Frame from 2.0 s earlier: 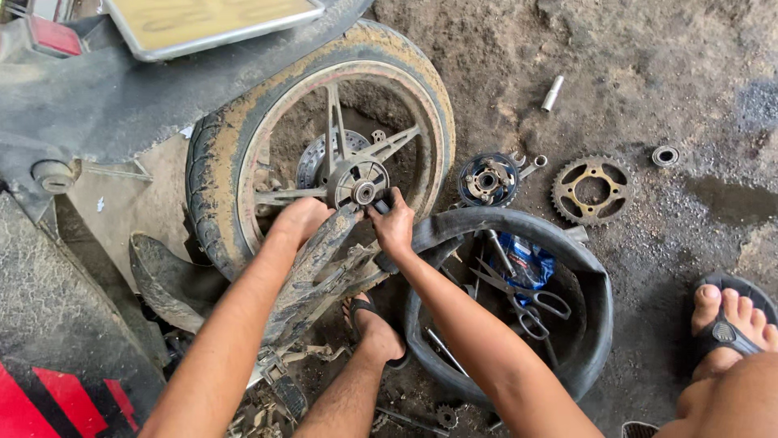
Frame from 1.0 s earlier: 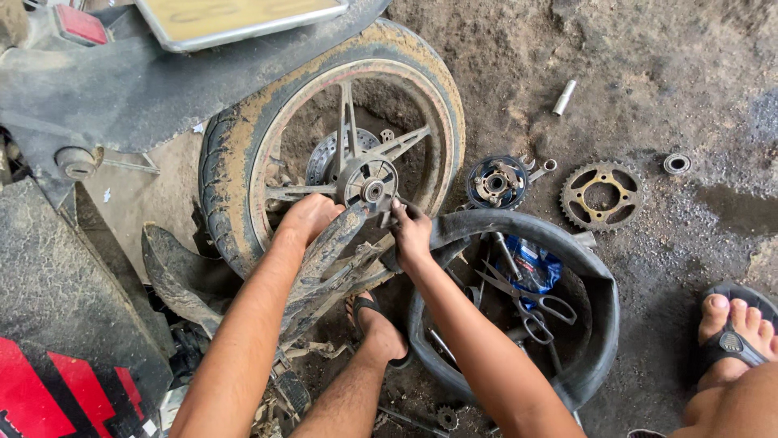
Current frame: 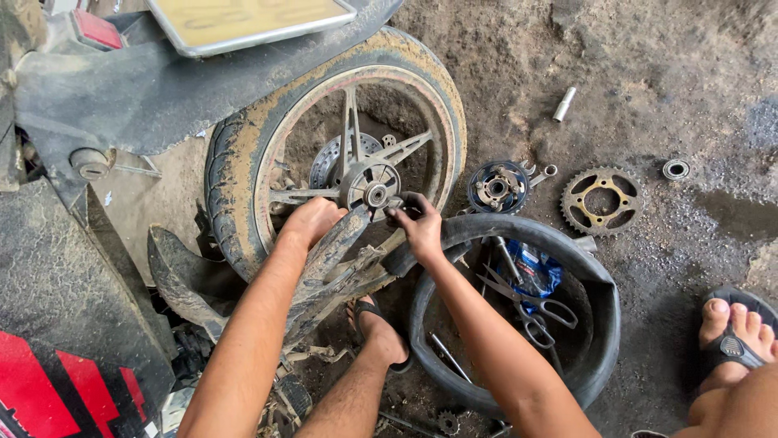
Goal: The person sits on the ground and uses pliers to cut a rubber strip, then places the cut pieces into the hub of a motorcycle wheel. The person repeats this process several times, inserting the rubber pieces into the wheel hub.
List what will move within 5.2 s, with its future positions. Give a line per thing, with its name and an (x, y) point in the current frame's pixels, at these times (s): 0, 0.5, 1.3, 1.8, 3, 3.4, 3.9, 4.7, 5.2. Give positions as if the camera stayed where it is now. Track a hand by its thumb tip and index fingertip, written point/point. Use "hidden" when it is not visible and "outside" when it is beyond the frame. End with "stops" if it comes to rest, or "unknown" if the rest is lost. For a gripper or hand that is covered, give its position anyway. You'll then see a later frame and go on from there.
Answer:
black rubber damper block: (401, 208) (398, 207) (391, 214) (393, 207) (389, 212) (387, 211) (378, 209) hidden hidden
small dark rubber strip: hidden hidden hidden hidden hidden hidden (328, 198) (284, 250) (289, 255)
left hand: (331, 217)/(331, 224) (328, 216)/(332, 221) (332, 218)/(339, 217) (334, 217)/(337, 218) (331, 221)/(333, 223) (336, 217)/(336, 217) (349, 207)/(342, 199) (307, 241)/(301, 235) (309, 249)/(304, 244)
right hand: (387, 210)/(399, 196) (381, 215)/(393, 202) (374, 217)/(388, 207) (373, 210)/(395, 199) (370, 212)/(374, 215) (376, 211)/(378, 209) (369, 216)/(369, 206) (368, 224)/(368, 214) (378, 223)/(384, 229)

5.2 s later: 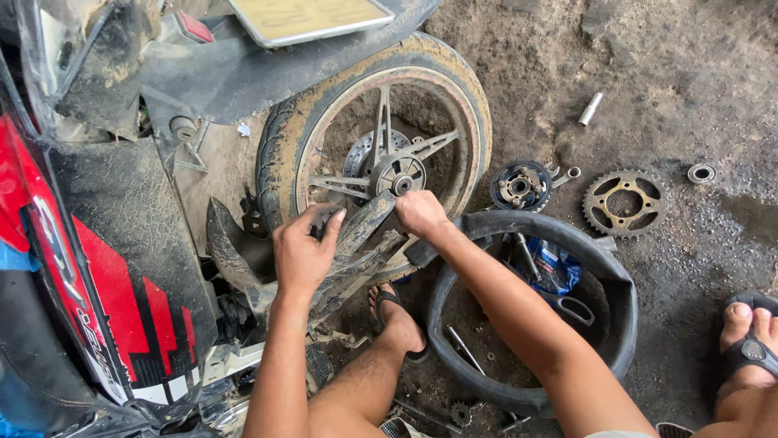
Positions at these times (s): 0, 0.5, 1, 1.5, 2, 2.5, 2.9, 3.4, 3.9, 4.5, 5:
black rubber damper block: hidden (420, 202) (437, 243) (415, 226) (418, 224) (413, 223) (413, 225) (411, 222) (414, 205) (393, 192) (401, 205)
small dark rubber strip: (323, 220) (327, 203) (379, 198) (391, 207) (397, 206) (407, 214) (407, 215) (407, 214) (405, 201) (391, 185) (397, 196)
left hand: (340, 216)/(337, 212) (327, 211)/(339, 196) (388, 213)/(385, 197) (390, 210)/(394, 201) (389, 215)/(401, 202) (399, 227)/(401, 199) (390, 217)/(402, 205) (390, 218)/(403, 196) (352, 199)/(351, 176) (333, 199)/(331, 182) (332, 201)/(330, 182)
right hand: (402, 213)/(407, 219) (409, 212)/(414, 200) (417, 244)/(430, 224) (404, 245)/(407, 207) (412, 240)/(411, 199) (407, 243)/(415, 210) (412, 243)/(413, 200) (413, 242)/(416, 204) (410, 220)/(402, 192) (390, 213)/(389, 183) (395, 222)/(399, 189)

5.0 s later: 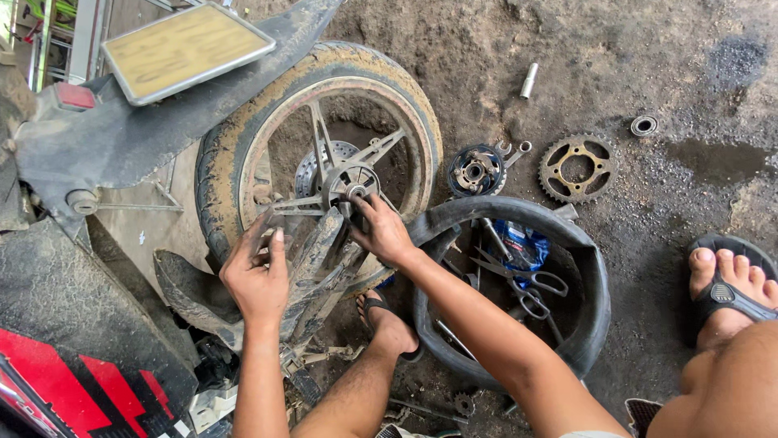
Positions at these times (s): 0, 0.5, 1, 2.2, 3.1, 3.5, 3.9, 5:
black rubber damper block: (357, 215) (348, 209) (346, 207) (352, 202) (352, 200) (363, 210) (372, 204) (433, 210)
left hand: (272, 233)/(265, 215) (271, 234)/(265, 219) (271, 233)/(267, 214) (338, 211)/(315, 201) (337, 207)/(316, 192) (339, 208)/(317, 193) (339, 201)/(315, 191) (336, 196)/(318, 192)
right hand: (354, 234)/(351, 200) (348, 228)/(342, 198) (345, 225)/(339, 193) (342, 212)/(341, 190) (347, 217)/(343, 189) (350, 219)/(367, 208) (351, 207)/(365, 212) (423, 213)/(427, 206)

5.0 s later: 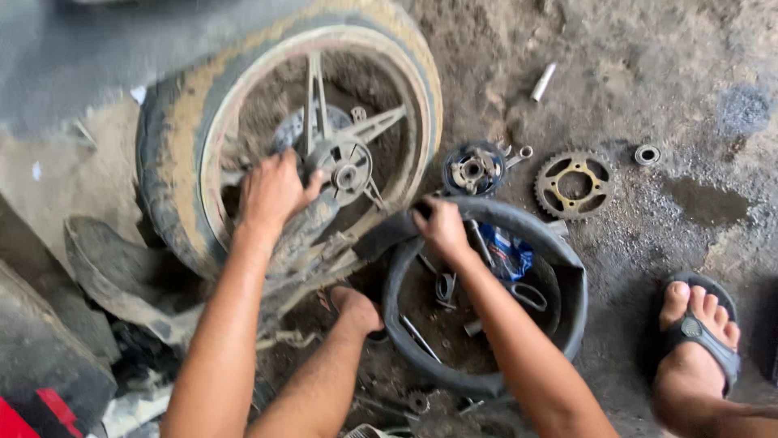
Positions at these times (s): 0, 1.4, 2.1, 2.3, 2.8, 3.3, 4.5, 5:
black rubber damper block: (423, 209) (454, 194) (452, 212) (446, 214) (449, 237) (439, 257) (413, 283) (354, 273)
small dark rubber strip: hidden (438, 180) (430, 201) (433, 213) (437, 233) hidden (384, 297) (382, 289)
left hand: (319, 178)/(295, 168) (312, 175)/(298, 170) (345, 165)/(363, 155) (385, 262)/(395, 249) (330, 288)/(332, 290) (444, 332)/(439, 296) (372, 326)/(342, 294) (378, 268)/(366, 260)
right hand: (412, 211)/(417, 203) (432, 188)/(433, 190) (428, 225)/(431, 192) (426, 232)/(436, 203) (437, 251)/(444, 231) (406, 277)/(409, 242) (377, 293)/(388, 282) (415, 274)/(427, 262)

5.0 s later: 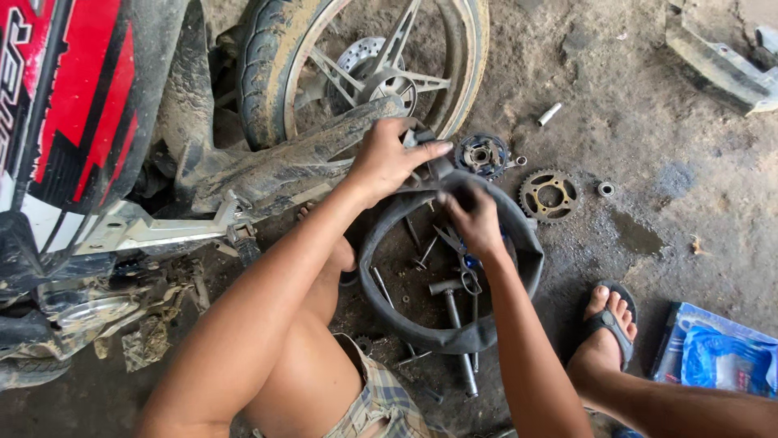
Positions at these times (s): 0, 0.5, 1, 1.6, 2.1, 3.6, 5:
large metal scissors: (466, 258) (464, 246) (436, 200) (419, 176) (423, 173) (465, 168) (418, 198)
black rubber damper block: (419, 144) (394, 126) (391, 123) (378, 113) (397, 135) (406, 181) (382, 150)
small dark rubber strip: (435, 164) (415, 132) (416, 132) (406, 116) (421, 134) (417, 186) (398, 159)
left hand: (446, 141)/(429, 139) (426, 142)/(414, 112) (417, 135)/(405, 120) (402, 119)/(388, 103) (429, 143)/(413, 138) (411, 214)/(403, 199) (393, 167)/(391, 159)
right hand: (435, 192)/(445, 188) (468, 259)/(474, 254) (403, 228)/(402, 211) (417, 201)/(407, 199) (407, 196)/(402, 182) (418, 195)/(449, 163) (415, 233)/(407, 207)

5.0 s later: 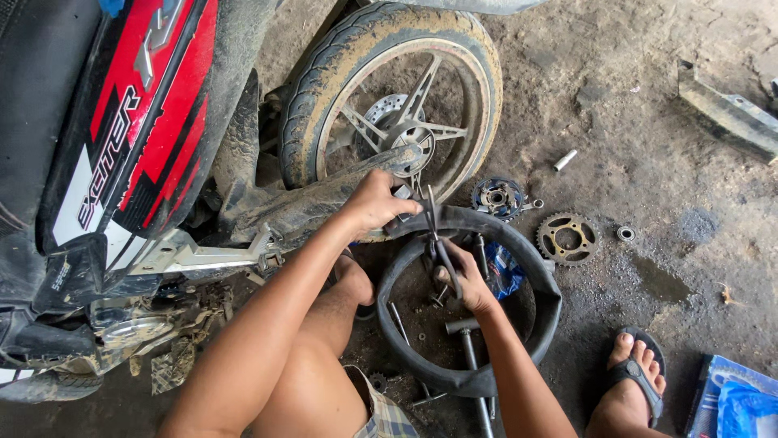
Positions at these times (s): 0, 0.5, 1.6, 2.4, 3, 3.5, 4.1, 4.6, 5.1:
large metal scissors: (434, 236) (432, 232) (450, 292) (469, 243) stops
black rubber damper block: (402, 192) (403, 191) (404, 188) (440, 165) (437, 122) (437, 129) (443, 146) (454, 124) (453, 150)
small dark rubber strip: (416, 201) (414, 198) (418, 190) (453, 172) (461, 151) (466, 151) (459, 148) (447, 114) (457, 139)
left hand: (412, 207)/(410, 200) (411, 206)/(409, 200) (420, 202)/(422, 188) (446, 173)/(451, 165) (453, 127)/(446, 122) (457, 133)/(454, 130) (456, 155)/(474, 116) (439, 119)/(436, 106) (418, 116)/(419, 110)
right hand: (430, 268)/(424, 244) (425, 261)/(429, 255) (465, 293)/(467, 288) (447, 180)/(450, 167) (454, 153)/(449, 150) (459, 151)/(458, 149) (468, 151)/(473, 153) (464, 132)/(460, 125) (468, 138)/(464, 121)

